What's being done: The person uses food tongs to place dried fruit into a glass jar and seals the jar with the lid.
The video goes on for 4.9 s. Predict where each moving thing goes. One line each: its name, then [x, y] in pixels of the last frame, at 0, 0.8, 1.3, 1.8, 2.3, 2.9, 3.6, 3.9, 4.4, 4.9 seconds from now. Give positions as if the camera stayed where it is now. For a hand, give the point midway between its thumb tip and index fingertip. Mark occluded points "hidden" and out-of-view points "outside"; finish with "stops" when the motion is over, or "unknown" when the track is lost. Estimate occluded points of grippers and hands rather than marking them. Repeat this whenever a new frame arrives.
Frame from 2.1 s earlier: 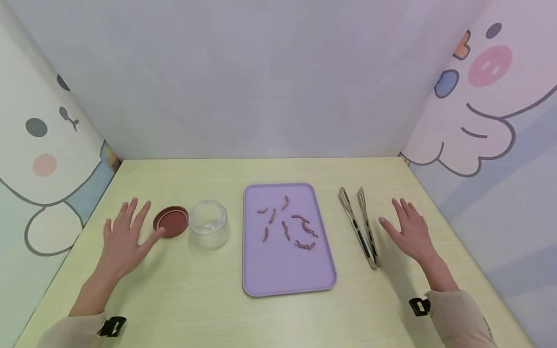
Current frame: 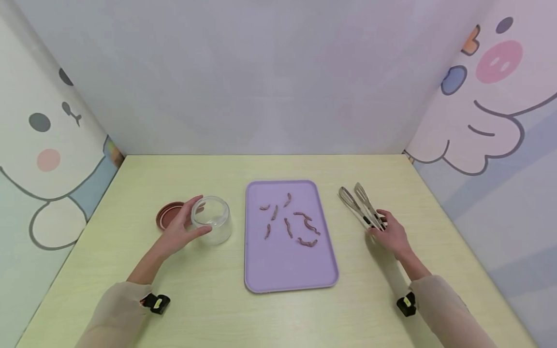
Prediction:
metal food tongs: [366, 210] [364, 201] [355, 204] [339, 213] [338, 226] [339, 232] [338, 228] [336, 224] [320, 218] [298, 208]
dried fruit strip: [311, 227] [311, 227] [311, 227] [311, 227] [309, 226] [308, 224] [306, 219] [305, 214] [286, 207] [261, 200]
right hand: [377, 221] [378, 214] [369, 215] [353, 223] [353, 237] [355, 241] [353, 237] [351, 233] [336, 227] [314, 216]

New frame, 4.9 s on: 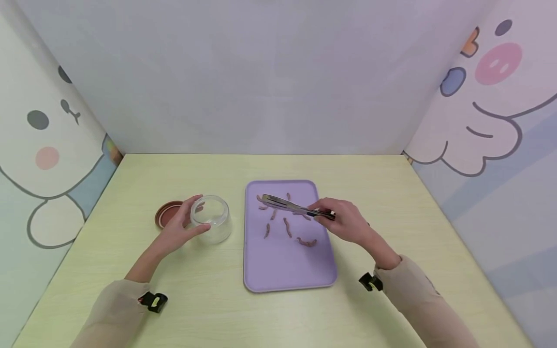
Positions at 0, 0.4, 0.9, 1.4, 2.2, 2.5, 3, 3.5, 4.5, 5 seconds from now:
metal food tongs: [298, 208] [274, 205] [250, 206] [243, 206] [309, 187] [325, 193] [334, 211] [334, 221] stops
dried fruit strip: [260, 199] [236, 197] [210, 199] [208, 202] [215, 232] stops
right hand: [314, 216] [291, 212] [266, 212] [259, 212] [322, 196] [338, 204] [348, 221] [347, 231] stops

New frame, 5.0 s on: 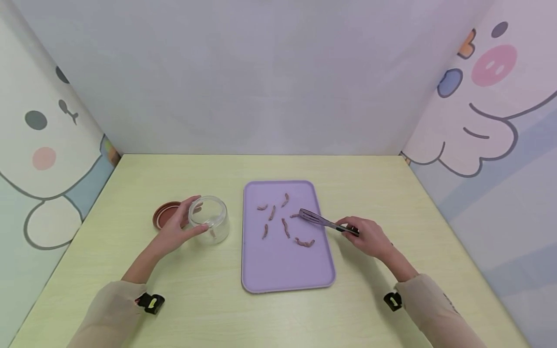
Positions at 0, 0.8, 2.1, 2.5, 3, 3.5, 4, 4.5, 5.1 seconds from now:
metal food tongs: [329, 223] [325, 211] [262, 202] [248, 207] [268, 196] [309, 191] [335, 210] [342, 228] [343, 242]
dried fruit strip: [297, 216] [289, 203] [221, 200] [205, 205] hidden hidden hidden hidden hidden
right hand: [342, 232] [338, 219] [278, 210] [263, 214] [282, 205] [322, 201] [348, 218] [357, 236] [358, 249]

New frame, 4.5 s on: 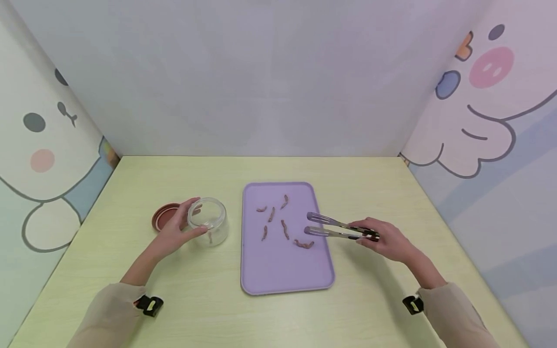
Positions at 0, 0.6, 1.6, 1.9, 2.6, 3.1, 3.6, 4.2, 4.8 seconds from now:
metal food tongs: [341, 229] [342, 244] [337, 245] [335, 236] [318, 216] [291, 205] [263, 205] [247, 209] [284, 194]
dried fruit strip: [304, 246] [304, 246] [301, 243] [298, 231] [280, 210] [251, 200] [223, 199] [213, 212] hidden
right hand: [356, 237] [357, 250] [354, 252] [353, 244] [335, 224] [307, 213] [280, 212] [264, 215] [298, 203]

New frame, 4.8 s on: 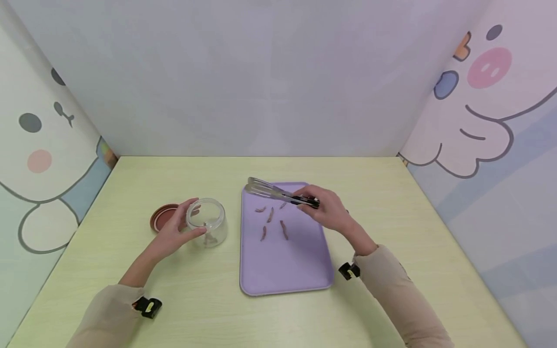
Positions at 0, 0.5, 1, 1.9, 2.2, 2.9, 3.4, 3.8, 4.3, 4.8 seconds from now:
metal food tongs: [283, 194] [312, 195] [312, 202] [305, 206] [303, 206] [310, 204] [309, 193] [291, 195] [263, 205] [242, 207]
dried fruit strip: [283, 205] [283, 205] [283, 205] [283, 205] [284, 203] [288, 201] [284, 188] [266, 191] [235, 203] [214, 205]
right hand: [296, 203] [325, 205] [324, 213] [314, 216] [314, 217] [321, 214] [321, 205] [304, 206] [277, 217] [256, 219]

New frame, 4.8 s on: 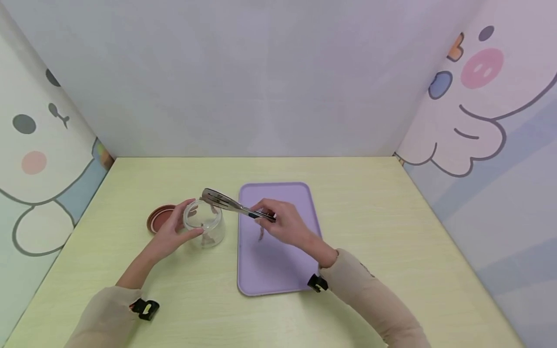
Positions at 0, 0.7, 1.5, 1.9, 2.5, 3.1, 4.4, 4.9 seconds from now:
metal food tongs: [238, 207] [252, 199] [312, 207] [313, 226] [307, 237] [305, 238] [296, 216] [275, 214]
dried fruit strip: [282, 230] [282, 230] [282, 230] [282, 230] [282, 230] [278, 229] [264, 202] [238, 201]
right hand: [253, 218] [264, 210] [324, 218] [326, 238] [319, 250] [318, 250] [309, 228] [287, 227]

